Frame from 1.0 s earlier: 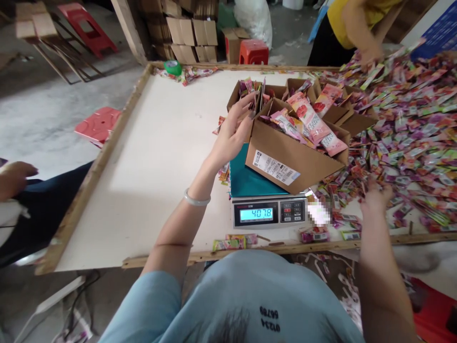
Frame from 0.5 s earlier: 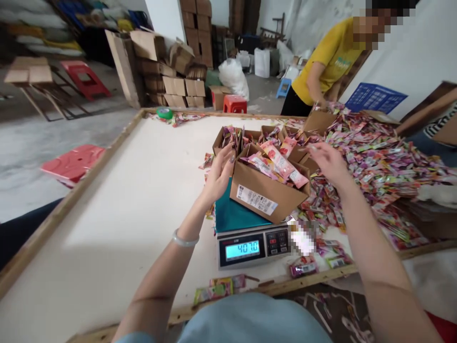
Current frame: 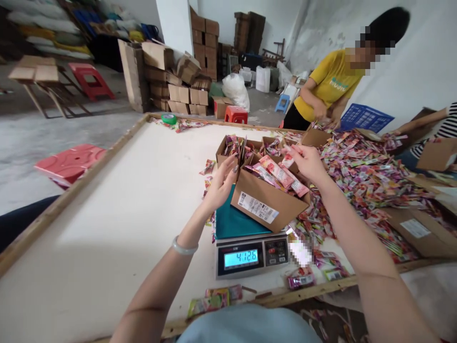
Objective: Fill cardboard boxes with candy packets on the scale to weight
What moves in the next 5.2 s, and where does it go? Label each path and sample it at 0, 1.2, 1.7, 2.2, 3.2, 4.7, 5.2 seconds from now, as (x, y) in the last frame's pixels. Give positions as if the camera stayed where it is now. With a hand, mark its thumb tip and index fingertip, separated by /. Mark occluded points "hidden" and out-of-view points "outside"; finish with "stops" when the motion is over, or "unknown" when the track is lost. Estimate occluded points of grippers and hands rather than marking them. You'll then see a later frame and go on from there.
cardboard candy box with white label: (270, 193) (131, 216) (115, 194) (115, 194) hidden hidden hidden
open cardboard candy box: (230, 151) (230, 151) (227, 157) (221, 143) (266, 193) stops
bunch of pink and yellow candy packets: hidden hidden hidden hidden hidden (270, 178) (326, 161)
left hand: (235, 170)/(236, 156) (111, 218)/(126, 212) (149, 202)/(141, 189) (206, 159)/(212, 166) (239, 168)/(236, 151) (242, 160)/(239, 146) (222, 160)/(220, 146)
right hand: (290, 145)/(288, 152) (146, 203)/(151, 219) (220, 162)/(225, 158) (216, 144)/(219, 146) (303, 197)/(304, 185) (271, 169)/(273, 170) (327, 152)/(330, 148)

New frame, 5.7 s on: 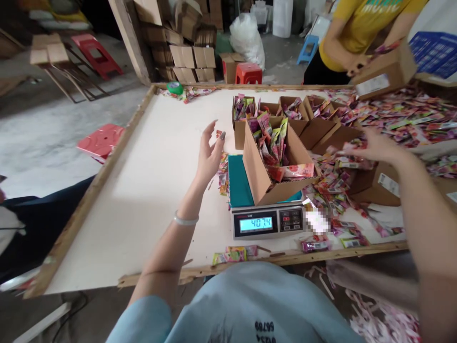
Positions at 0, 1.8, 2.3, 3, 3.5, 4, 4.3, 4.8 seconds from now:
open cardboard candy box: (244, 114) (236, 122) (225, 123) (268, 162) (268, 162) (265, 165) (264, 164) (266, 160)
bunch of pink and orange candy packets: hidden hidden hidden hidden hidden hidden (255, 160) (304, 131)
left hand: (222, 137)/(217, 122) (100, 197)/(77, 194) unknown
right hand: (345, 150)/(357, 135) (212, 140)/(216, 128) (223, 114)/(227, 119) (273, 186)/(276, 185) (305, 154)/(301, 136) (255, 174)/(249, 155) (257, 172)/(255, 168) unknown

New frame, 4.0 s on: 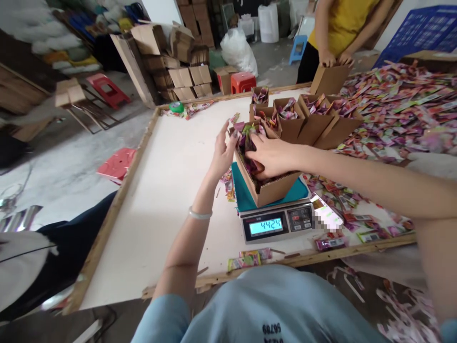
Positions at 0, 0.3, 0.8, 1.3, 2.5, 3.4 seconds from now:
bunch of pink and orange candy packets: hidden (256, 163) (300, 129) (346, 94) hidden hidden
left hand: (235, 135)/(233, 121) (239, 135)/(238, 121) (226, 133)/(227, 118) (223, 133)/(225, 120) stops
right hand: (258, 176)/(250, 159) (260, 174)/(258, 171) unknown

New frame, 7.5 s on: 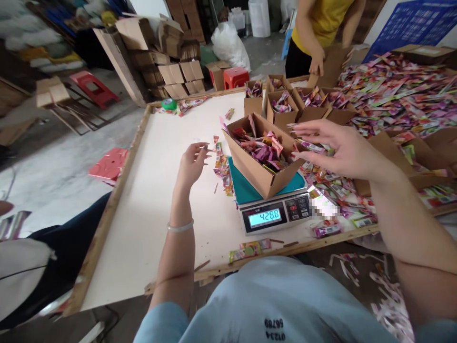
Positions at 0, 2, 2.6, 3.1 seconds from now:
small bunch of orange and pink candy packets: hidden (351, 99) (307, 126) (358, 103)
left hand: (206, 147)/(208, 145) (204, 145)/(204, 142) (201, 146)/(201, 144) (198, 150)/(198, 147)
right hand: (300, 154)/(290, 130) (374, 86)/(371, 88) (273, 109)/(279, 94) (296, 86)/(302, 72)

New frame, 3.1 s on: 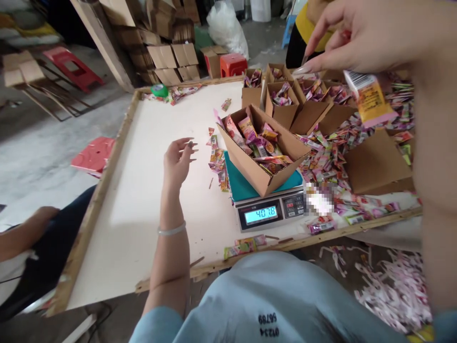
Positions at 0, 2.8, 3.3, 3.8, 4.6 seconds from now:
open cardboard candy box: (378, 164) (391, 164) (388, 175) (260, 156) (258, 150)
right hand: (302, 74)/(310, 58) (398, 167)/(392, 176) (402, 208)/(397, 207) (286, 160)/(292, 160) (295, 128)/(298, 117)

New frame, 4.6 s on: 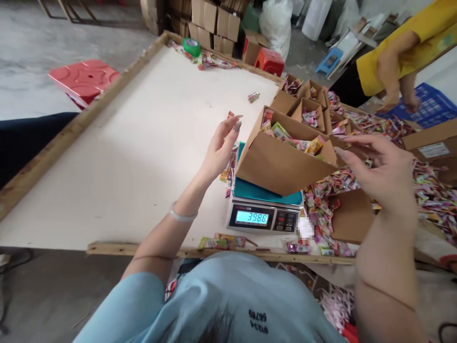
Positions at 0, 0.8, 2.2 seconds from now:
left hand: (237, 129)/(242, 120) (235, 132)/(237, 123) (217, 132)/(217, 125)
right hand: (341, 153)/(342, 144) (305, 191)/(315, 200) unknown

